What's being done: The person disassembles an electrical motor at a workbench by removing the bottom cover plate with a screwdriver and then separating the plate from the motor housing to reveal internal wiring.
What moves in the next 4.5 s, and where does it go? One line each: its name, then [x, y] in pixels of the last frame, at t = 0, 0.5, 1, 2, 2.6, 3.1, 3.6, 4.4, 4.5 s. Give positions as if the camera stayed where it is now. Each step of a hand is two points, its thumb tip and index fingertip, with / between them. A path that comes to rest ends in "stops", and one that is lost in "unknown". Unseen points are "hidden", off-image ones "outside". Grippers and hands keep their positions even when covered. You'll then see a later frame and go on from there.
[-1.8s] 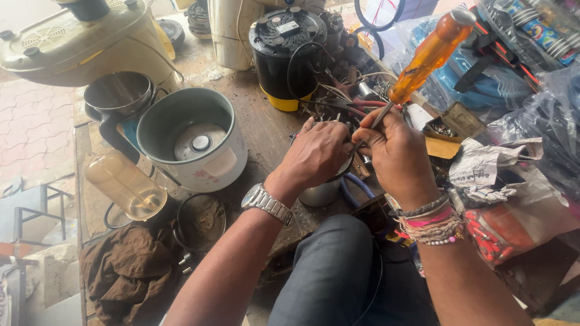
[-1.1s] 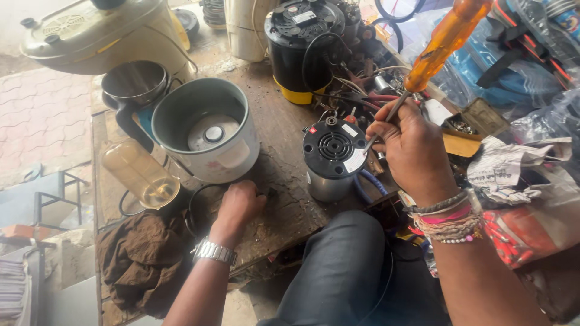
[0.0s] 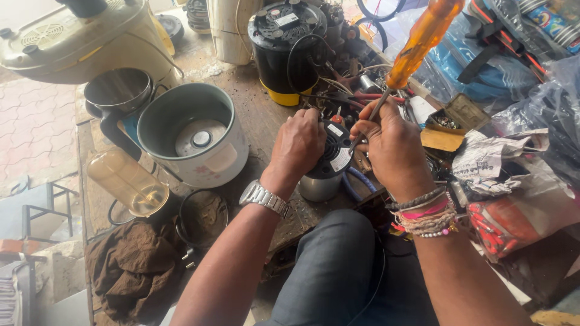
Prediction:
orange-handled screwdriver: [401, 72] [403, 74] [397, 142] [386, 139] stops
left hand: [321, 125]/[315, 124] [320, 123]/[312, 117] [320, 125]/[312, 117] [249, 183]/[241, 179] [262, 163]/[260, 158] [282, 132]/[290, 128] [281, 130]/[292, 127] [288, 116]/[292, 125] [286, 116]/[293, 122]
right hand: [359, 121]/[362, 118] [360, 120]/[364, 117] [373, 147]/[373, 152] [328, 143]/[325, 129] stops

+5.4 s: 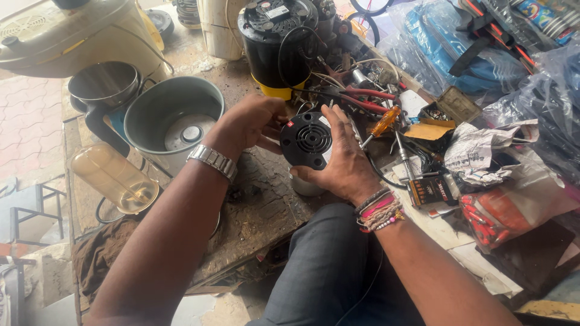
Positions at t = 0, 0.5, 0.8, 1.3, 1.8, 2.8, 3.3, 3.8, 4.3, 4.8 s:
left hand: [285, 106]/[287, 118] [295, 97]/[302, 116] [287, 101]/[299, 113] [293, 119]/[289, 114] [304, 114]/[294, 126] [303, 111]/[293, 134] [284, 107]/[291, 117] [282, 126]/[285, 121] [345, 147]/[305, 106] [323, 96]/[307, 115]
right hand: [291, 175]/[327, 106] [293, 175]/[329, 107] [295, 174]/[331, 106] [298, 180]/[358, 134] [292, 173]/[328, 143] [294, 174]/[328, 144] [294, 174]/[325, 143] [296, 172]/[330, 141] [293, 175]/[342, 144] [293, 176]/[323, 143]

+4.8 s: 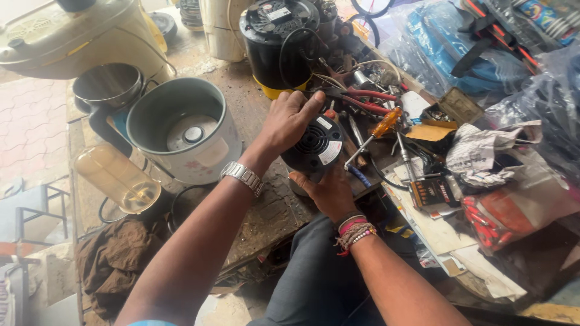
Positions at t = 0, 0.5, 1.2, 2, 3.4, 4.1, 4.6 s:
left hand: [320, 95]/[305, 114] [331, 114]/[308, 108] [326, 112]/[308, 106] [321, 106]/[299, 106] [318, 111]/[306, 109] [326, 113]/[309, 108] [326, 114]/[307, 107]
right hand: [292, 175]/[322, 141] [292, 172]/[316, 139] [291, 175]/[316, 143] [291, 176]/[316, 145] [290, 176]/[315, 143] [288, 177]/[322, 142] [398, 209]/[414, 187]

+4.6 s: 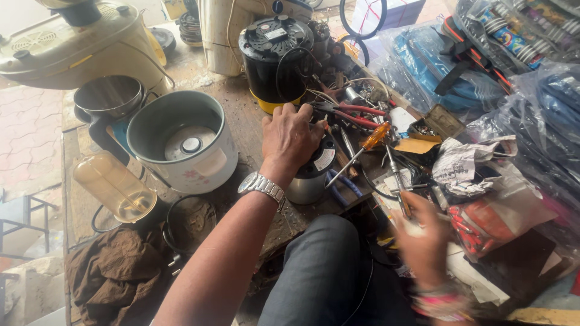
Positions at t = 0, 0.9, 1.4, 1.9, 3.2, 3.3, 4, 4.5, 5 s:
silver motor unit with black vented cover plate: [307, 163] [305, 162] [309, 172] [313, 184] [303, 147] stops
left hand: [325, 124]/[308, 118] [325, 125]/[307, 118] [327, 132]/[312, 126] [326, 143]/[313, 141] [313, 105]/[304, 108] [315, 103]/[306, 105] [322, 106]/[309, 113] [310, 111]/[299, 110] [309, 110]/[299, 111]
right hand: [389, 214]/[404, 195] [453, 255]/[460, 257] [460, 266]/[472, 261] [447, 247]/[487, 219] [296, 168]/[324, 114] [295, 166]/[324, 112] stops

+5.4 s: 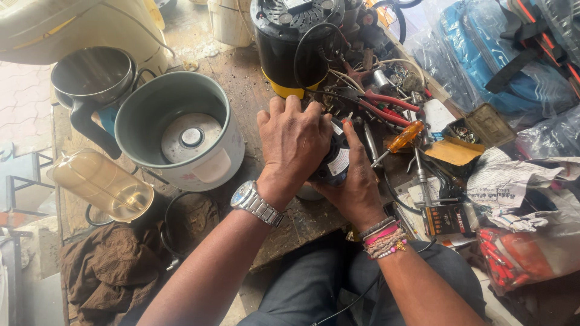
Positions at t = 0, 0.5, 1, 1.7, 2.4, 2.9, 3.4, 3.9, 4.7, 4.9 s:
left hand: [330, 119]/[316, 116] [327, 114]/[300, 100] [317, 109]/[298, 104] [315, 107]/[296, 106] [313, 109]/[300, 108] [310, 106]/[297, 106] [310, 104]/[294, 115] [333, 63]/[313, 79] [282, 123]/[288, 127] [284, 122]/[290, 124]

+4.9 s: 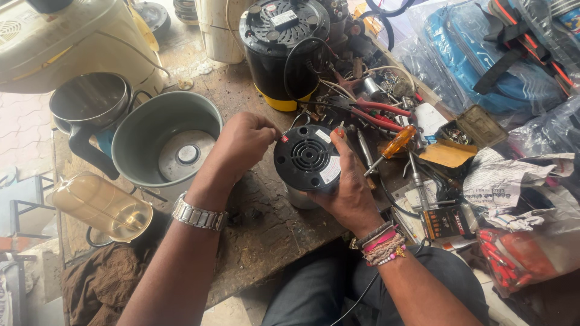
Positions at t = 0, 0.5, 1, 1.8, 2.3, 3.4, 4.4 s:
left hand: [273, 132]/[279, 134] [289, 124]/[272, 138] [297, 119]/[271, 132] [302, 114]/[277, 125] [304, 108]/[280, 121] [308, 117]/[284, 119] [317, 125]/[289, 118]

